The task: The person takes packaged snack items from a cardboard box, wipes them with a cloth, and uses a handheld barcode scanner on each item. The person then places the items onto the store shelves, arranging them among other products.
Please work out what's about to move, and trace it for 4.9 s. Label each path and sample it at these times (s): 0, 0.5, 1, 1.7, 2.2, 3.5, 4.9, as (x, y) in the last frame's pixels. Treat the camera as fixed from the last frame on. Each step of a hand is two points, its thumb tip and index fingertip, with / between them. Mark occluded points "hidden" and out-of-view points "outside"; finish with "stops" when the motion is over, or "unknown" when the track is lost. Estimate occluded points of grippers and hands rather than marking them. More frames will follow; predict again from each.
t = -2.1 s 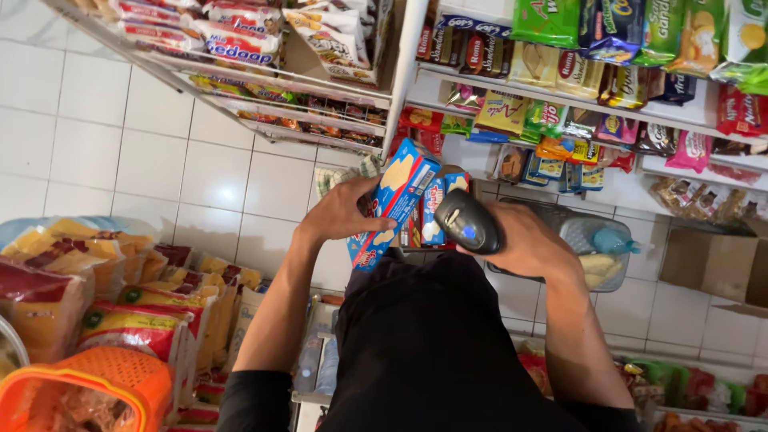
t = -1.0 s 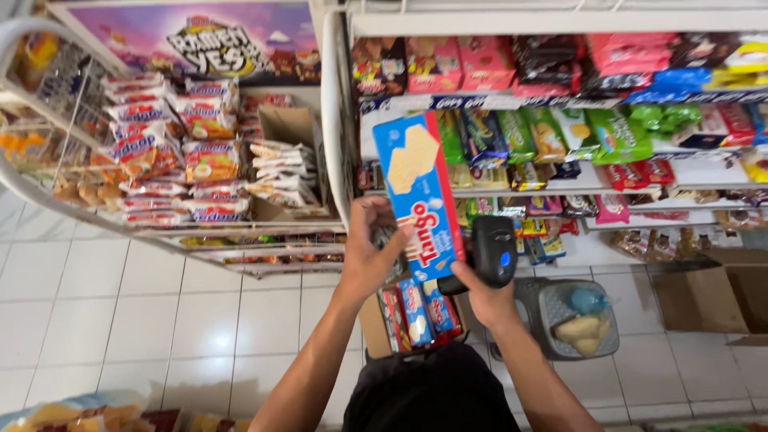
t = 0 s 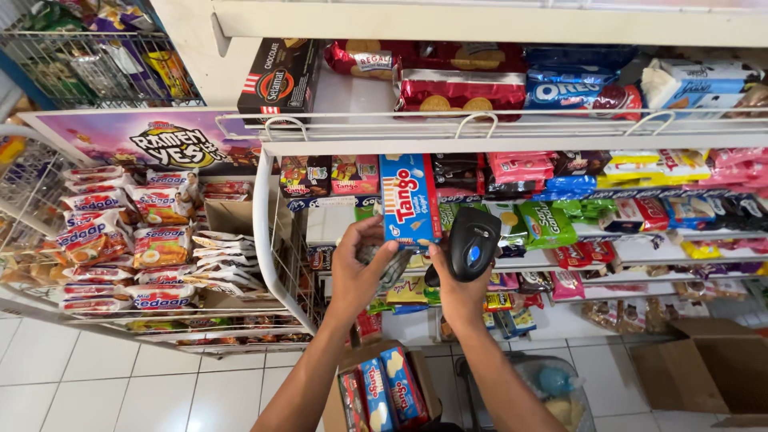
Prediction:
blue Tango wafer box: (408, 196) (407, 181) (405, 180) (405, 180) hidden hidden hidden
blue Tango wafer box: (376, 396) (376, 396) (376, 396) (376, 396) (376, 396) (383, 413) (399, 415)
black handheld barcode scanner: (472, 244) (457, 226) (445, 214) (448, 294) (448, 421) (412, 428) outside
green and white checked cloth: (389, 264) (401, 236) (397, 219) (378, 313) (347, 426) (365, 403) (360, 391)
left hand: (395, 245)/(381, 218) (390, 210)/(382, 193) (399, 219)/(390, 191) (368, 303)/(369, 295) (351, 399)/(351, 395) (376, 389)/(373, 358) (379, 404)/(380, 382)
right hand: (433, 250)/(451, 235) (422, 236)/(437, 212) (413, 224)/(428, 211) (425, 300)/(429, 286) (428, 421)/(431, 421) outside (429, 427)/(428, 429)

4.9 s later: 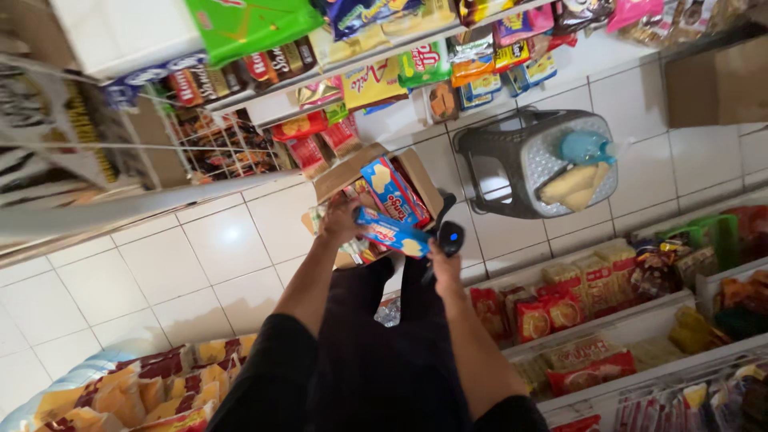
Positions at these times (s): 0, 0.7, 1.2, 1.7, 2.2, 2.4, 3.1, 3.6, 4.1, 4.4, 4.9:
blue Tango wafer box: (394, 234) (399, 270) (480, 237) (584, 214) (584, 204) (581, 203) (557, 201) (591, 210) (589, 244) (561, 306) (561, 299)
black handheld barcode scanner: (450, 239) (478, 243) (537, 239) (612, 221) (563, 189) (565, 188) (646, 267) (623, 319) (599, 369) (623, 297) (630, 245)
green and white checked cloth: (342, 222) (393, 330) (471, 312) (554, 277) (559, 263) (555, 262) (526, 286) (536, 323) (517, 354) (538, 357) (496, 324)
yellow cloth: (574, 186) (574, 186) (574, 186) (574, 186) (574, 186) (577, 182) (565, 214) (536, 225) (534, 246) (561, 199) (550, 197)
left hand: (368, 229)/(362, 206) (376, 297)/(373, 275) (460, 280)/(455, 258) (561, 243)/(543, 234) (562, 237)/(549, 227) (559, 235)/(548, 224) (531, 256)/(517, 233) (533, 291)/(523, 252) (524, 312)/(515, 264) (545, 335)/(525, 292) (530, 320)/(509, 284)
right hand: (429, 239)/(430, 238) (450, 242)/(457, 230) (504, 247)/(514, 231) (577, 228)/(584, 224) (541, 201)/(558, 182) (543, 194)/(554, 188) (608, 281)/(611, 245) (582, 305)/(581, 265) (575, 332)/(576, 310) (583, 287)/(587, 231) (599, 241)/(595, 202)

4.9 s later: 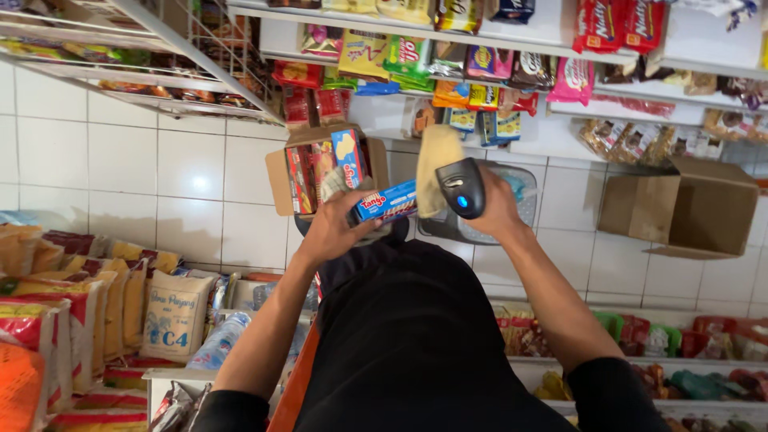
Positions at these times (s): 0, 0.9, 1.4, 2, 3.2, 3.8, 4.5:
blue Tango wafer box: (398, 200) (365, 185) (365, 194) (282, 207) (269, 204) (285, 188) (338, 185)
black handheld barcode scanner: (461, 188) (418, 189) (413, 201) (370, 174) (361, 173) (325, 156) (325, 156)
green and white checked cloth: (354, 216) (368, 242) (376, 245) (321, 244) (312, 217) (326, 213) (325, 127)
yellow cloth: (437, 162) (365, 162) (357, 170) hidden (327, 164) (335, 157) (335, 157)
left hand: (378, 223)/(375, 191) (344, 211)/(347, 198) (333, 204)/(357, 200) (275, 242)/(295, 231) (268, 228)/(286, 212) (286, 215)/(291, 207) (337, 207)/(323, 183)
right hand: (454, 199)/(461, 171) (405, 195)/(404, 148) (394, 191)/(392, 170) (360, 186)/(358, 175) (340, 190)/(353, 170) (324, 202)/(322, 199) (333, 130)/(345, 98)

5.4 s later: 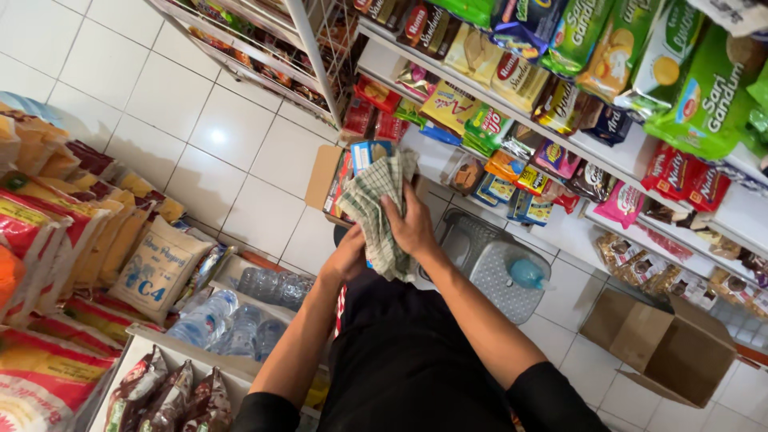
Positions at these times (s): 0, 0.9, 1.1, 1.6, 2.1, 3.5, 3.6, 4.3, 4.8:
blue Tango wafer box: (371, 162) (323, 210) (329, 216) (342, 209) (344, 201) (359, 204) (353, 208) (353, 212) (333, 189)
black handheld barcode scanner: (371, 176) (371, 176) (371, 176) (371, 174) (381, 180) (399, 211) (399, 215) (416, 214) (406, 184)
green and white checked cloth: (380, 210) (378, 199) (352, 192) (366, 204) stops
left hand: (371, 227)/(383, 218) (328, 220)/(340, 215) (336, 225)/(341, 219) (352, 216)/(355, 216) (351, 209)/(350, 207) (363, 233)/(344, 205) (363, 236)/(342, 205) (364, 253)/(336, 211) (337, 226)/(315, 186)
right hand: (385, 198)/(393, 174) (377, 202)/(389, 183) (360, 208)/(366, 189) (370, 176)/(375, 150) (377, 186)/(381, 169) (396, 240)/(381, 221) (399, 247)/(393, 230) (425, 253)/(414, 221) (413, 220)/(411, 197)

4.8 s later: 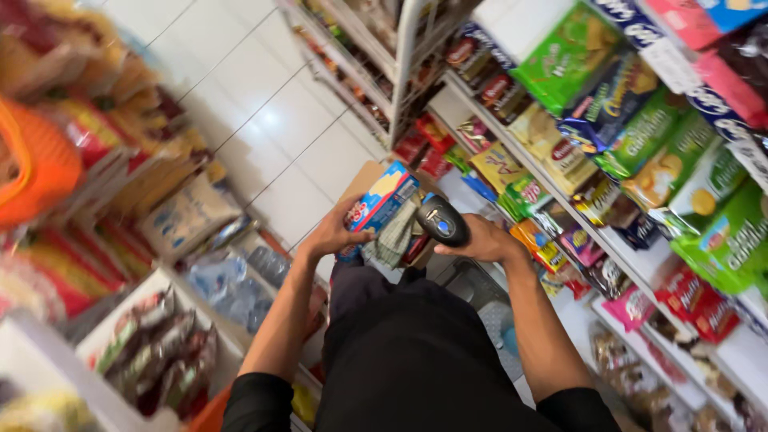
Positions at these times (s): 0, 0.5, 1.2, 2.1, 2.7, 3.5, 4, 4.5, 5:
blue Tango wafer box: (378, 204) (427, 169) (587, 66) (689, 49) outside outside (687, 17) hidden hidden
black handheld barcode scanner: (442, 222) (506, 157) (573, 179) (725, 196) outside (760, 41) (544, 163) (462, 224) (436, 231)
green and white checked cloth: (396, 236) (396, 236) (396, 236) (396, 236) (396, 236) (396, 236) (396, 236) (396, 236) (391, 211)
left hand: (371, 237)/(363, 196) (385, 178)/(415, 121) (515, 126)/(546, 10) (638, 78)/outside outside outside (474, 139)/(476, 133) (371, 227)/(371, 226) (387, 236)/(388, 223)
right hand: (440, 254)/(443, 234) (481, 174)/(491, 154) (516, 176)/(550, 157) (643, 137)/(719, 136) (689, 47)/(741, 47) (668, 29)/(720, 39) (496, 169)/(513, 152) (442, 238)/(442, 242) (426, 254)/(433, 254)

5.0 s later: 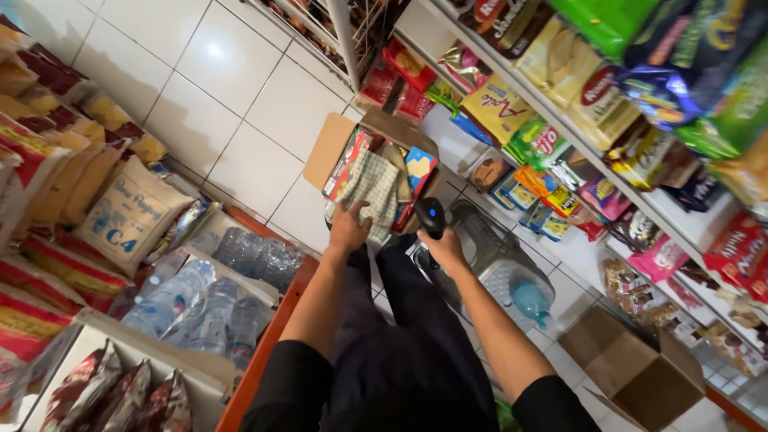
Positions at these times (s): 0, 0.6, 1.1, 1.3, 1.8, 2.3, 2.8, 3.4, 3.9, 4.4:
black handheld barcode scanner: (430, 216) (400, 181) (371, 171) (371, 171) (371, 171) (371, 171) (371, 171) hidden hidden hidden
green and white checked cloth: (368, 192) (362, 194) (353, 205) (365, 195) (366, 183) (395, 168) (382, 171) (382, 171) (382, 171) hidden
yellow cloth: hidden (387, 159) (387, 159) (389, 165) (404, 172) (430, 190) (394, 184) (357, 190) (414, 209) (429, 314)
red and brown Selamat wafer box: (348, 162) (348, 162) (348, 162) (348, 162) (348, 162) (348, 162) (353, 158) (355, 164) (395, 228) (412, 223)
left hand: (369, 219)/(368, 202) (344, 210)/(341, 212) (352, 228)/(355, 218) (369, 223)/(369, 212) (386, 209)/(381, 190) (405, 199)/(400, 178) (355, 190)/(342, 178) (350, 211)/(338, 191) (385, 267)/(376, 231) (395, 289)/(383, 234)
right hand: (421, 233)/(429, 230) (391, 205)/(405, 193) (381, 206)/(391, 183) (388, 202)/(398, 183) (406, 195)/(420, 175) (436, 210)/(440, 198) (404, 205)/(410, 195) (364, 228)/(365, 217) (428, 217)/(424, 194) (426, 318)/(412, 301)

